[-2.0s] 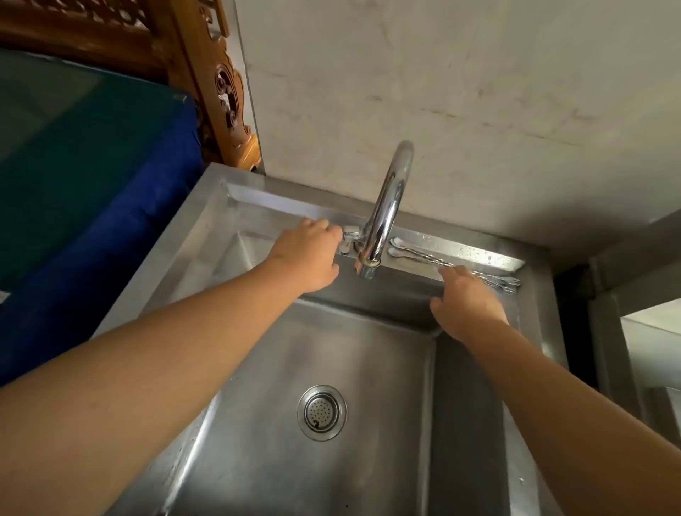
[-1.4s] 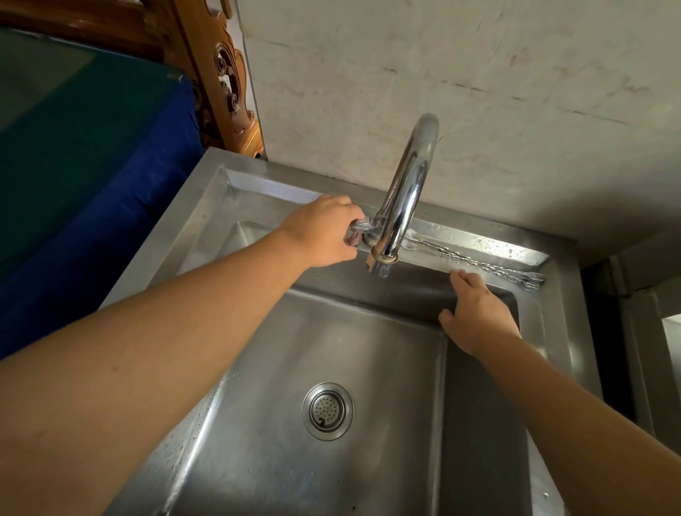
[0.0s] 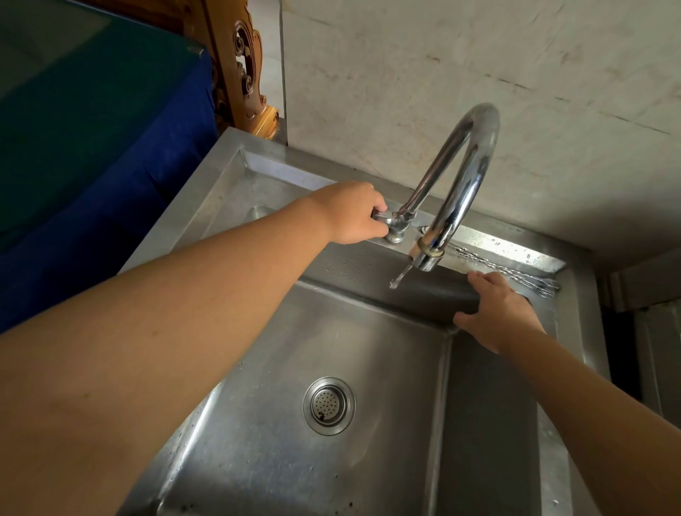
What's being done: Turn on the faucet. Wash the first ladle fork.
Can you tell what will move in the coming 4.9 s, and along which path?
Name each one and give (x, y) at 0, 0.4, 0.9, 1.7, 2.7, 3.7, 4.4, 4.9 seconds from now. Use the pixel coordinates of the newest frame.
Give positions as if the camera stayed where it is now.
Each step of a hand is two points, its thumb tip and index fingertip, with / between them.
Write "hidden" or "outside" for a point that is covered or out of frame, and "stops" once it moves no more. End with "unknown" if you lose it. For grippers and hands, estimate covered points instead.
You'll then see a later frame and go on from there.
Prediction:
twisted steel ladle fork: hidden hidden (490, 262) (487, 253) (364, 375) (353, 396) (357, 403) (348, 395)
left hand: (380, 229)/(370, 226) (381, 229)/(376, 221) (346, 273)/(343, 219) (337, 280)/(343, 216) (356, 377)/(363, 370) (372, 371)/(367, 362) (381, 369)/(377, 361) (368, 353)/(370, 352)
right hand: (455, 315)/(472, 271) (453, 315)/(472, 271) (487, 267)/(483, 260) (500, 253)/(496, 255) (360, 382)/(364, 372) (373, 316)/(364, 319) (398, 260)/(374, 311) (369, 304)/(368, 306)

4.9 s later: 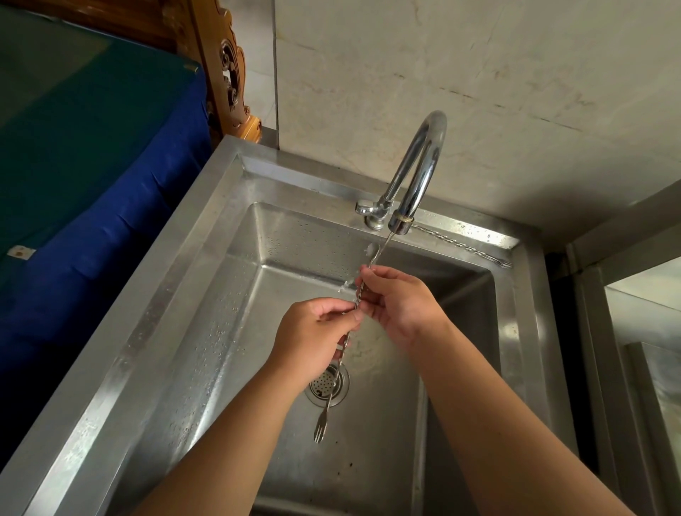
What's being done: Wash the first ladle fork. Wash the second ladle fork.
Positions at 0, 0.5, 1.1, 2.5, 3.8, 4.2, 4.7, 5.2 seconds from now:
twisted steel ladle fork: (347, 340) (352, 340) (350, 337) (396, 379) (384, 405) stops
twisted steel ladle fork: hidden hidden hidden hidden hidden (459, 241) (457, 239) (450, 254)
left hand: (361, 310)/(362, 309) (361, 315)/(366, 313) (363, 312)/(371, 314) (339, 253)/(331, 211) (319, 273)/(322, 212) (321, 271)/(323, 211) (341, 274)/(326, 206) (343, 261)/(323, 221)
right hand: (359, 273)/(358, 275) (359, 277)/(364, 277) (376, 238)/(366, 276) (392, 349)/(395, 343) (393, 318)/(395, 318) (450, 239)/(452, 230) (458, 236)/(455, 236) (442, 249)/(443, 251)

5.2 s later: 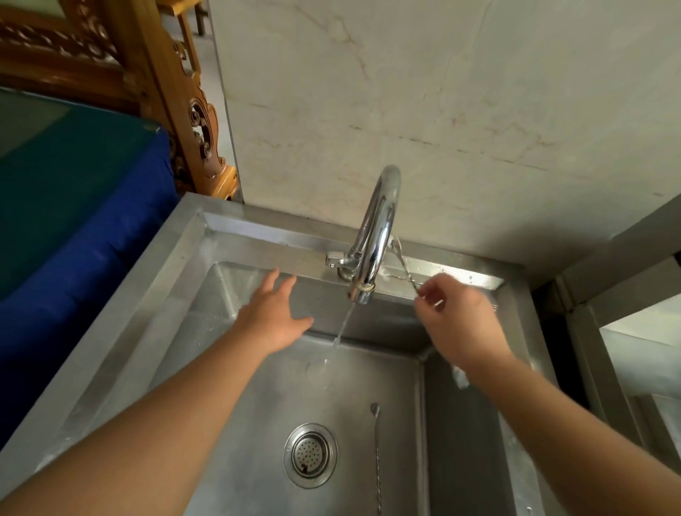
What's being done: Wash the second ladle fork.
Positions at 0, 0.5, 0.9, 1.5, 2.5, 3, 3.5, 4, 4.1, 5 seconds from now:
twisted steel ladle fork: (428, 309) (337, 405) (323, 425) (325, 442) (317, 423) (319, 422) (324, 413) (320, 427) (321, 427) (371, 427)
left hand: (315, 320)/(293, 276) (337, 388)/(345, 382) (327, 421)/(332, 390) (330, 426)/(335, 400) (322, 414)/(327, 390) (328, 399)/(336, 378) (334, 403)/(337, 387) (332, 403)/(335, 387) (332, 403)/(335, 383) (301, 336)/(296, 307)
right hand: (419, 303)/(420, 305) (340, 378)/(341, 383) (321, 384)/(321, 387) (330, 358)/(326, 366) (335, 313)/(326, 337) (327, 343)/(337, 337) (341, 314)/(333, 339) (340, 310)/(340, 341) (333, 322)/(338, 343) (363, 386)/(357, 389)

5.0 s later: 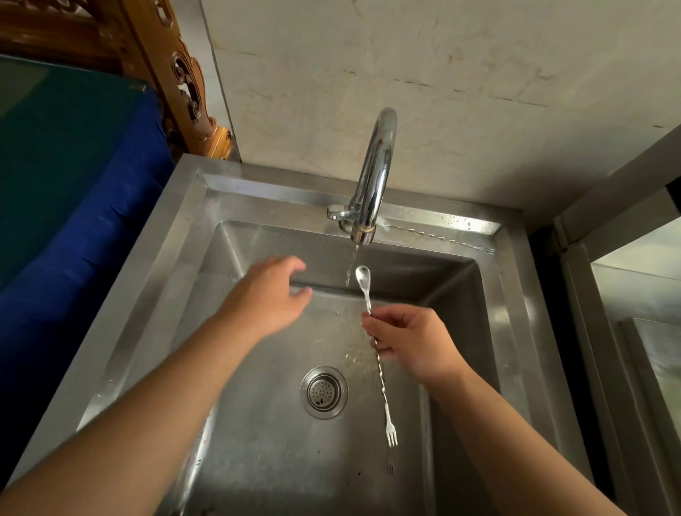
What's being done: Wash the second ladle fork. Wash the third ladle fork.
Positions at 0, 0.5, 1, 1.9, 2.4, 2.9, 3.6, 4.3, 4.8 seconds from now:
twisted steel ladle fork: (378, 354) (408, 407) (395, 405) stops
twisted steel ladle fork: (435, 236) (435, 236) (435, 236) (435, 236) (430, 235) (393, 315) (331, 352) (344, 368) (339, 350)
left hand: (309, 285)/(302, 259) (300, 268)/(293, 221) (304, 281)/(292, 220) (301, 282)/(294, 218) (296, 283)/(293, 217) (315, 266)/(301, 245) (337, 343)/(342, 315) (351, 342)/(353, 317) (347, 334)/(351, 307)
right hand: (369, 325)/(364, 328) (403, 383)/(400, 388) (396, 388)/(396, 383) (426, 233)/(424, 222) (420, 231)/(423, 232) (385, 288)/(390, 288) (335, 320)/(336, 317) (345, 318)/(341, 322) (346, 305)/(344, 304)

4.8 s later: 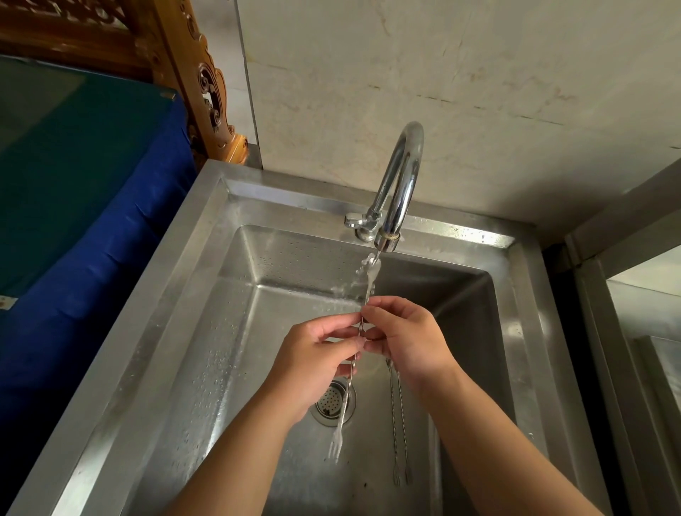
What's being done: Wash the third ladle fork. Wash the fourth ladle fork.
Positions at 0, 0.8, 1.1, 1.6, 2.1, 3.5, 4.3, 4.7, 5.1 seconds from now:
twisted steel ladle fork: (393, 421) (393, 421) (393, 421) (393, 421) (393, 421) (393, 421) (393, 421) (398, 417) (386, 380)
twisted steel ladle fork: (403, 422) (403, 422) (403, 422) (403, 422) (403, 422) (403, 422) (402, 415) (401, 418) (387, 381)
twisted steel ladle fork: (355, 355) (343, 353) (346, 351) (357, 353) (353, 351) (361, 359) (347, 353) (338, 362) (336, 369)
left hand: (365, 340)/(369, 313) (352, 333)/(355, 309) (350, 335)/(359, 314) (365, 332)/(369, 317) (363, 340)/(366, 330) (377, 337)/(370, 326) (355, 330)/(352, 320) (345, 339)/(340, 329) (343, 339)/(341, 333)
right hand: (364, 310)/(361, 309) (353, 275)/(346, 280) (354, 295)/(353, 283) (359, 295)/(364, 285) (367, 255)/(359, 293) (367, 298)/(361, 292) (393, 406)/(404, 413) (397, 405)/(401, 404) (383, 370)/(384, 375)

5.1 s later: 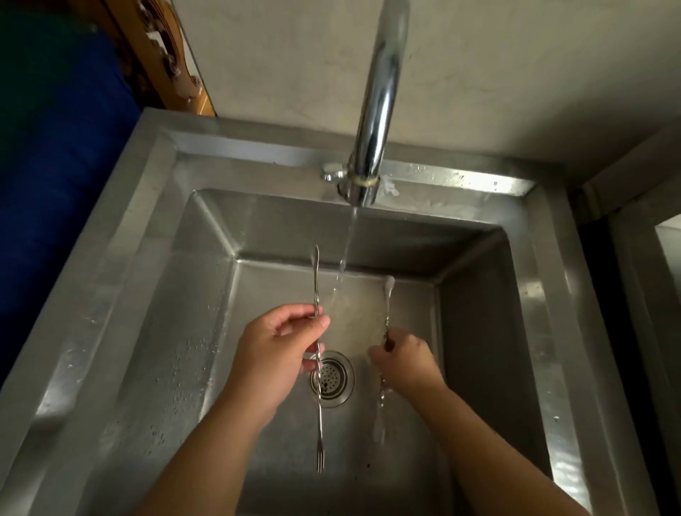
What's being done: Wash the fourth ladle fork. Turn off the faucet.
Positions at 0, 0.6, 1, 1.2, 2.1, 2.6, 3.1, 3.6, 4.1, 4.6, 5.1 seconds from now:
twisted steel ladle fork: (383, 360) (309, 344) (302, 359) (300, 355) (293, 328) (285, 318) (296, 331) (289, 318) (303, 303) (345, 274) (421, 369)
twisted steel ladle fork: (385, 360) (328, 339) (319, 345) (316, 339) (307, 317) (305, 310) (314, 323) (311, 317) (321, 305) (351, 280) (406, 334)
twisted steel ladle fork: (318, 356) (323, 336) (320, 342) (321, 334) (312, 313) (311, 308) (318, 321) (317, 316) (327, 306) (353, 282) (394, 324)
left hand: (325, 320)/(322, 312) (334, 289)/(344, 285) (322, 298)/(340, 300) (326, 295)/(339, 294) (324, 276)/(334, 271) (319, 254)/(333, 300) (335, 262)/(339, 300) (321, 261)/(322, 303) (338, 249)/(355, 290) (315, 268)/(333, 252) (337, 243)/(327, 172)
right hand: (380, 347)/(382, 352) (335, 331)/(336, 341) (331, 282)/(338, 287) (373, 207)/(323, 251) (332, 243)/(316, 229) (324, 242)/(329, 253) (332, 235)/(343, 267) (312, 243)/(314, 251) (336, 226)/(315, 244) (352, 238)/(334, 258) (413, 271)/(392, 272)

